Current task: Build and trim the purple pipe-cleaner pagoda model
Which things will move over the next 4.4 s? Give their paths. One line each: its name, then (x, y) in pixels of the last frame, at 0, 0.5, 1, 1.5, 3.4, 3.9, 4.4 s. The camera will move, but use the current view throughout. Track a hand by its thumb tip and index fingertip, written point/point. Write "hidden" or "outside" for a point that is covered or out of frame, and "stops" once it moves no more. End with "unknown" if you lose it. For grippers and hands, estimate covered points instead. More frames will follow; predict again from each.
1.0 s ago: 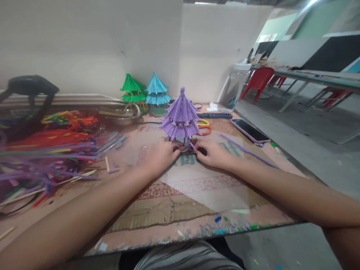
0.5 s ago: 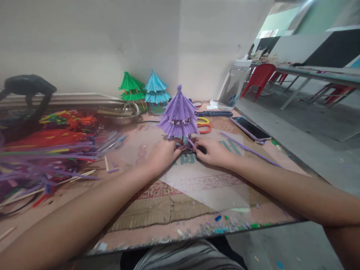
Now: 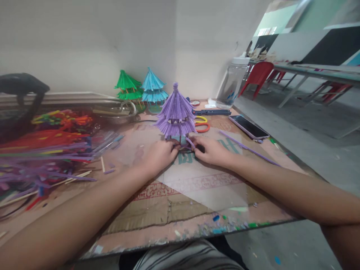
left hand: (177, 147)/(175, 149) (178, 147)/(173, 148) (176, 147)/(172, 147) (167, 147)/(168, 147) unknown
right hand: (196, 150)/(193, 151) (197, 148)/(194, 150) (196, 147)/(194, 148) (187, 148)/(185, 149) stops

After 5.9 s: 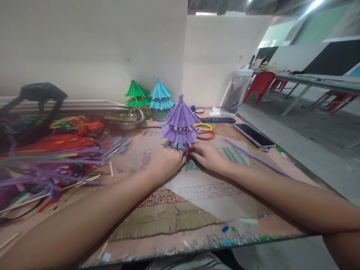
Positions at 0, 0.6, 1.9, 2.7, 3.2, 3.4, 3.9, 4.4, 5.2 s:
purple pipe-cleaner pagoda: (181, 127) (181, 126) (182, 126) (188, 126) stops
short purple pipe cleaner: (187, 151) (186, 151) (186, 152) (187, 157) (188, 160) (188, 161) (188, 153) (188, 149) (188, 152)
right hand: (191, 153)/(185, 153) (190, 150)/(185, 153) (191, 149)/(192, 153) (189, 166)/(189, 168) (192, 164)/(191, 167) (191, 164)/(189, 167) (192, 159)/(188, 160) (191, 150)/(186, 152) (190, 151)/(187, 152)

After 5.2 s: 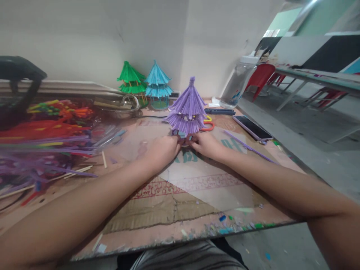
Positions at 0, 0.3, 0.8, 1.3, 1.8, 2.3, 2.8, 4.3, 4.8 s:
left hand: (180, 142)/(175, 145) (181, 144)/(176, 145) (185, 148)/(183, 148) (187, 146)/(184, 146) (185, 146)/(184, 146) (184, 147)/(183, 146) (186, 148)/(185, 146) (179, 147)/(179, 148) (185, 144)/(179, 147)
right hand: (188, 142)/(186, 143) (192, 146)/(188, 145) (196, 148)/(194, 147) (199, 148)/(197, 149) (201, 143)/(199, 143) (199, 142)/(197, 142) (199, 144)/(196, 144) (191, 143)/(192, 148) (192, 142)/(193, 148)

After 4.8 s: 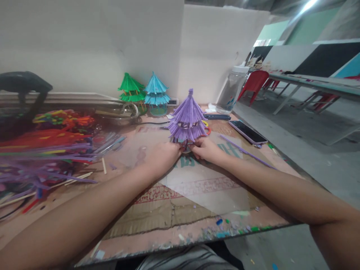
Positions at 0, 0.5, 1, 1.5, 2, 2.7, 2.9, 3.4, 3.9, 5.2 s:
left hand: (182, 149)/(177, 152) (181, 151)/(178, 152) (178, 150)/(178, 151) (180, 155)/(173, 155) (183, 154)/(181, 152) (184, 156)/(183, 156) (182, 153)/(181, 155) (175, 152)/(175, 153) (181, 154)/(176, 153) (185, 153)/(183, 152)
right hand: (189, 147)/(191, 153) (191, 148)/(189, 151) (194, 155)/(189, 154) (193, 152)/(190, 153) (191, 153)/(187, 154) (189, 153)/(186, 154) (189, 154)/(186, 154) (188, 152)/(184, 152) (187, 152)/(184, 151) (190, 155)/(189, 153)

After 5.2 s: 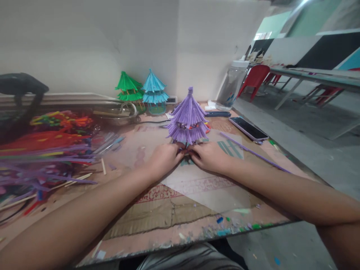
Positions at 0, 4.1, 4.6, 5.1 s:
purple pipe-cleaner pagoda: (188, 122) hidden (165, 113) (170, 118)
scissors with red and yellow handles: (207, 127) (188, 143) hidden hidden
right hand: (190, 153)/(189, 151) (194, 143)/(185, 139) (179, 142)/(179, 137) (178, 148)/(178, 145)

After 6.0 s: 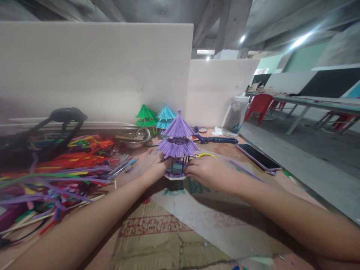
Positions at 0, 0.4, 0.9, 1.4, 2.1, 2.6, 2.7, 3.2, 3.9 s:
scissors with red and yellow handles: (201, 161) (201, 161) (201, 161) (201, 161) (201, 161) (201, 161) (201, 161) (201, 161) (201, 175)
left hand: (179, 154)/(179, 153) (175, 159)/(174, 155) (162, 176)/(162, 179) (180, 170)/(177, 171) (178, 167)/(177, 168) (178, 166)/(178, 164) (178, 166)/(177, 166) (177, 166)/(177, 165) (168, 162)/(167, 163)
right hand: (189, 175)/(189, 176) (186, 169)/(186, 171) (185, 169)/(185, 170) (185, 168)/(184, 170) (185, 167)/(185, 168) (184, 168)/(184, 170) (184, 168)/(184, 170) (191, 169)/(188, 170) (211, 173)/(198, 170)

